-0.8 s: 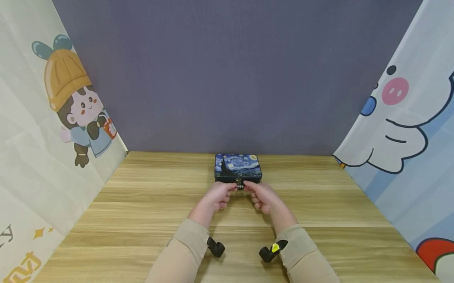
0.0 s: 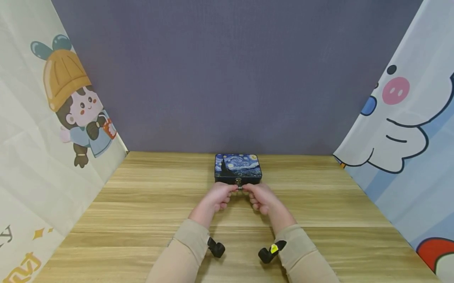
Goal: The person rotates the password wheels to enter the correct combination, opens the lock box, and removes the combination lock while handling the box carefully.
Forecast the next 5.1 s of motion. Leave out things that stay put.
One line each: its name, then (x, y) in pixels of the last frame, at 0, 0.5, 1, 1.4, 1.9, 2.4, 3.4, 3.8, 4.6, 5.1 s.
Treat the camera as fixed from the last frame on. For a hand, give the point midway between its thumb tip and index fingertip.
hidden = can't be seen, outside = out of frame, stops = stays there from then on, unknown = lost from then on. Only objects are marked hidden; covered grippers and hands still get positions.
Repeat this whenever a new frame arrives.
left hand: (240, 190) (240, 190) (240, 190) (238, 189) (238, 189) (238, 188) (238, 192) (237, 193) (236, 198) (233, 196)

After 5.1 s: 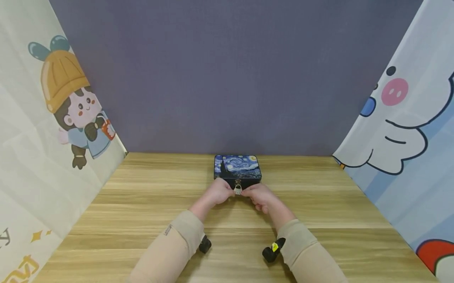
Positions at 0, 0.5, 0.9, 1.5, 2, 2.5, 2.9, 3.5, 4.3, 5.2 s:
right hand: (242, 195) (243, 194) (243, 194) (245, 195) (247, 194) (247, 195) (247, 196) (252, 194) (247, 194) (248, 192)

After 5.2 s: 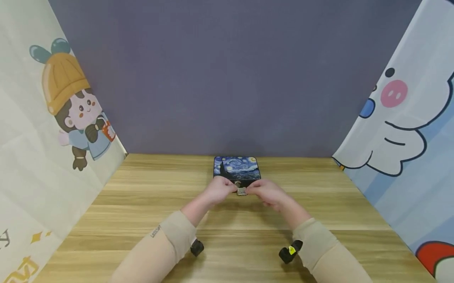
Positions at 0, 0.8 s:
small metal combination padlock: (241, 190) (245, 208)
left hand: (236, 193) (238, 211)
right hand: (247, 194) (252, 212)

